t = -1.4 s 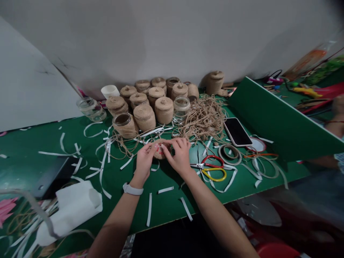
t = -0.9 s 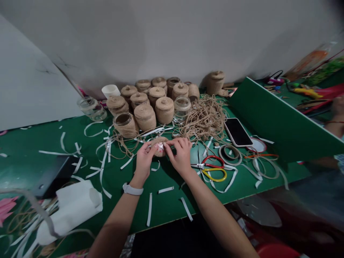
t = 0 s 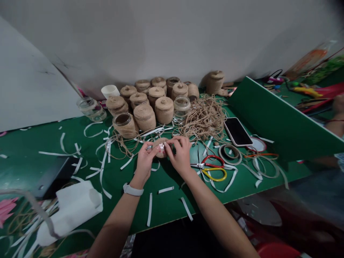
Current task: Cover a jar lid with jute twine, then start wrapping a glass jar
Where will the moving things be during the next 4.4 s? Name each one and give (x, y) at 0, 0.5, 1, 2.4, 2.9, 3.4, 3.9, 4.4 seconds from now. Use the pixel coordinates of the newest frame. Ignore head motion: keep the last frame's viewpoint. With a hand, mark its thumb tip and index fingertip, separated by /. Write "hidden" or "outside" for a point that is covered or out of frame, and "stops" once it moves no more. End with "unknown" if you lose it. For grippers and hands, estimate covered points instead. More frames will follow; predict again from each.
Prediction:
left hand: (161, 146)/(156, 146) (164, 147)/(163, 146) (158, 144)/(156, 142) (159, 145)/(157, 142) (156, 143)/(153, 142) (160, 144)/(156, 140) (160, 146)/(158, 147) (162, 147)/(160, 147)

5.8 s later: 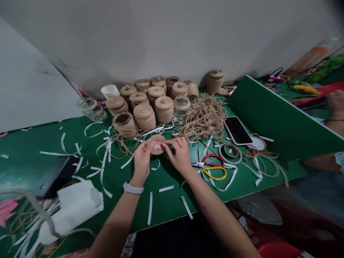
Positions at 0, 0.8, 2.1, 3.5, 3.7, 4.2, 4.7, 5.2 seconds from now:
left hand: (156, 142)/(155, 140) (159, 144)/(157, 141) (162, 145)/(159, 141) (159, 144)/(156, 143) (161, 145)/(156, 144) (160, 145)/(155, 144) (163, 146)/(163, 143) (164, 146)/(162, 142)

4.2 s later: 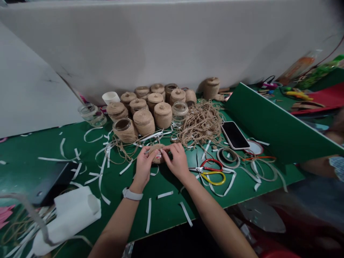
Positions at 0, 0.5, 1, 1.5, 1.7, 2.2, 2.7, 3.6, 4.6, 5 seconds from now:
left hand: (159, 150)/(154, 149) (162, 151)/(163, 148) (163, 151)/(162, 147) (162, 150)/(162, 147) (162, 150)/(162, 148) (162, 151)/(160, 146) (163, 151)/(161, 146) (162, 151)/(160, 148) (160, 150)/(158, 146) (157, 148)/(155, 146)

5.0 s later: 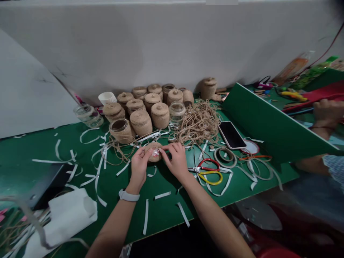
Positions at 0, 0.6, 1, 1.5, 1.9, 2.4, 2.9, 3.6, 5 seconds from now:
left hand: (154, 149)/(152, 147) (156, 150)/(152, 146) (158, 151)/(153, 149) (156, 150)/(155, 148) (158, 151)/(156, 148) (155, 150)/(154, 152) (158, 151)/(159, 149) (159, 150)/(156, 146) (156, 149)/(153, 145)

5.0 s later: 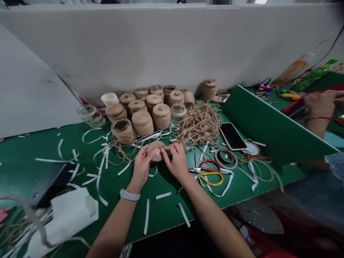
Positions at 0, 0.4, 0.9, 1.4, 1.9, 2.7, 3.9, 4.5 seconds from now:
left hand: (157, 150)/(154, 145) (156, 150)/(153, 148) (158, 151)/(153, 150) (157, 151)/(153, 150) (159, 151)/(154, 149) (157, 151)/(152, 152) (157, 150)/(153, 147) (158, 151)/(154, 148)

